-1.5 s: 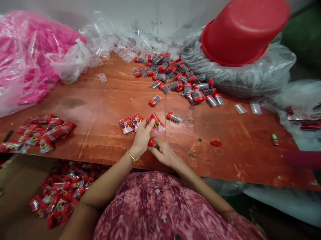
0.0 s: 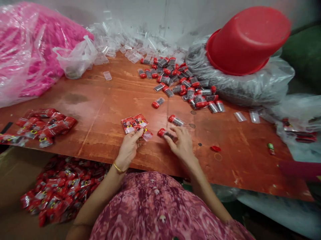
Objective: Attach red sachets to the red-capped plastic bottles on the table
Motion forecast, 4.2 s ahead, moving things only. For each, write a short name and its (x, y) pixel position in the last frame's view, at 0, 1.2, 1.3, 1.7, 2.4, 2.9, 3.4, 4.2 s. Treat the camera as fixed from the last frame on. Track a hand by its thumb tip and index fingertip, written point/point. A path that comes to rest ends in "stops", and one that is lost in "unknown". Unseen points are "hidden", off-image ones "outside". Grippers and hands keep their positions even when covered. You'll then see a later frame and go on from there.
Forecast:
red-capped plastic bottle: (166, 134) (157, 149) (159, 149) (158, 153) (160, 155) (163, 147) (169, 146) (165, 142)
red printed sachet: (145, 133) (159, 126) (160, 127) (158, 131) (160, 131) (156, 125) (155, 132) (151, 130)
left hand: (147, 128)/(145, 131) (162, 123)/(158, 129) (164, 124)/(160, 128) (162, 128)/(158, 131) (162, 128)/(158, 132) (155, 118)/(152, 122) (154, 128)/(151, 129) (161, 138)/(155, 133)
right hand: (165, 136)/(167, 133) (158, 152)/(155, 146) (158, 152)/(156, 145) (157, 156)/(157, 149) (157, 157)/(158, 152) (167, 148)/(163, 144) (172, 149)/(169, 142) (165, 144)/(164, 139)

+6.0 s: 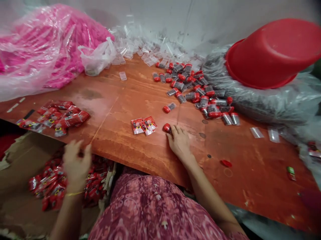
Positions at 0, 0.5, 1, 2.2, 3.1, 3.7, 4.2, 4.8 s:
red-capped plastic bottle: (170, 130) (169, 129) (163, 125) (172, 129) (170, 145) (168, 140) (159, 136) (161, 134)
red printed sachet: hidden hidden hidden (157, 132) (157, 130) (158, 128) (151, 126) (155, 126)
left hand: (103, 142)/(100, 137) (151, 126)/(152, 123) (154, 127)/(154, 119) (160, 130)/(155, 134) (157, 127)/(155, 132) (165, 134)/(161, 130) (162, 130)/(158, 129) (164, 129)/(163, 128)
right hand: (169, 133)/(170, 126) (166, 134)/(170, 126) (159, 124)/(158, 126) (166, 132)/(164, 137) (176, 143)/(169, 148) (175, 137)/(168, 144) (163, 137)/(159, 139) (166, 132)/(162, 135)

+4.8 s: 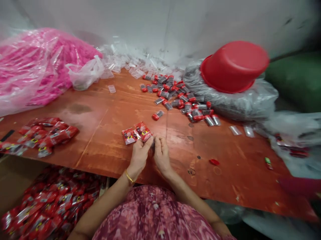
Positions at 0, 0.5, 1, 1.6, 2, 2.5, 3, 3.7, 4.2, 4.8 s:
red-capped plastic bottle: (152, 142) (157, 137) (153, 143) (150, 147) (148, 141) hidden hidden hidden hidden hidden
red-capped plastic bottle: hidden hidden hidden hidden hidden hidden (174, 134) (174, 142) stops
red-capped plastic bottle: hidden hidden hidden hidden hidden hidden (179, 125) (181, 133) stops
red-capped plastic bottle: hidden hidden hidden hidden hidden hidden (187, 119) (186, 127) stops
left hand: (154, 136)/(153, 136) (155, 135)/(156, 138) (153, 135)/(152, 135) (153, 136)/(154, 138) (159, 146)/(158, 145) unknown
right hand: (156, 139)/(153, 143) (155, 139)/(155, 140) (151, 145)/(152, 144) (153, 153)/(150, 146) (148, 152)/(155, 154) (198, 104)/(206, 103) (173, 124)/(178, 115) (159, 146)/(157, 144) (151, 136)/(151, 143) (175, 139)/(167, 135)

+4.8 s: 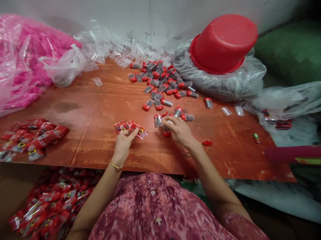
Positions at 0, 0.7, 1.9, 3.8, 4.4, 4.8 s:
red-capped plastic bottle: (167, 130) (162, 141) (153, 144) hidden hidden hidden
red-capped plastic bottle: (158, 121) (158, 121) (158, 121) (155, 130) (155, 131) (153, 133)
left hand: (142, 129)/(140, 130) (141, 130)/(138, 134) (144, 131)/(142, 134) (80, 162)/(76, 155) (139, 131)/(137, 124) (156, 130)/(155, 125)
right hand: (167, 127)/(159, 124) (166, 143)/(164, 139) (157, 150)/(152, 139) (152, 137)/(152, 129) (153, 133)/(158, 129) (155, 140)/(152, 134)

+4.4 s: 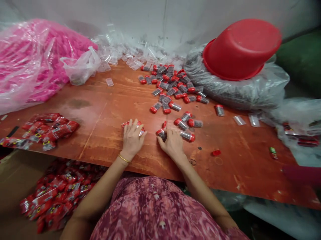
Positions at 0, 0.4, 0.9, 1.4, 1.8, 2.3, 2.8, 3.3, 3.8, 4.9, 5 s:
red-capped plastic bottle: (161, 134) (160, 136) (162, 143) (168, 133) (166, 133) (170, 134) (170, 134) (170, 134) (169, 136) (162, 144) (162, 144)
red printed sachet: hidden hidden (140, 128) (140, 128) (140, 128) (140, 128) (147, 126) (150, 133) (147, 132) (149, 133) (149, 135)
left hand: (145, 132)/(144, 125) (163, 133)/(162, 128) (160, 141)/(165, 134) (143, 131)/(143, 125) (140, 130)/(142, 129) (140, 128)/(141, 126) (147, 131)/(145, 126) (151, 135)/(149, 136) (147, 129)/(144, 132) (158, 141)/(152, 137) (158, 141)/(152, 138)
right hand: (159, 135)/(164, 132) (161, 143)/(158, 137) (163, 147)/(154, 142) (165, 137)/(168, 129) (162, 137)/(161, 132) (153, 138)/(151, 135) (151, 128)/(150, 133) (152, 136)/(150, 142) (167, 139)/(170, 134) (160, 149)/(159, 139) (160, 148)/(160, 137)

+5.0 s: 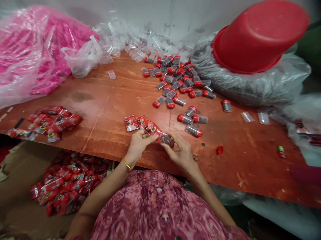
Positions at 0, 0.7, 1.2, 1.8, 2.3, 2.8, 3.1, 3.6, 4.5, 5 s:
red-capped plastic bottle: (165, 139) (154, 136) (144, 138) hidden hidden hidden hidden hidden hidden hidden
red printed sachet: (152, 129) (144, 130) (141, 136) hidden hidden hidden hidden hidden hidden hidden
red-capped plastic bottle: (194, 131) (194, 131) (194, 131) (165, 129) (166, 129) (172, 130) (172, 130) (172, 130) (169, 127) (171, 133)
red printed sachet: hidden hidden (143, 122) (143, 122) (146, 121) (149, 119) (154, 124) (160, 124) (148, 129) (148, 127)
red printed sachet: hidden hidden hidden hidden hidden hidden (142, 121) (144, 116) (146, 113) (146, 113)
left hand: (161, 136)/(155, 133) (155, 129)/(152, 127) (150, 139)/(149, 138) (92, 145)/(88, 140) (145, 125)/(147, 123) (149, 126)/(146, 117) (152, 128)/(152, 130) (145, 121)/(140, 111) (149, 127)/(145, 129) (147, 125)/(144, 128)
right hand: (163, 143)/(163, 132) (155, 141)/(155, 131) (152, 139)/(160, 139) (163, 135)/(165, 125) (165, 134)/(165, 126) (152, 123)/(149, 127) (157, 126)/(159, 136) (164, 124)/(164, 134) (167, 130)/(165, 125) (170, 134)/(175, 135)

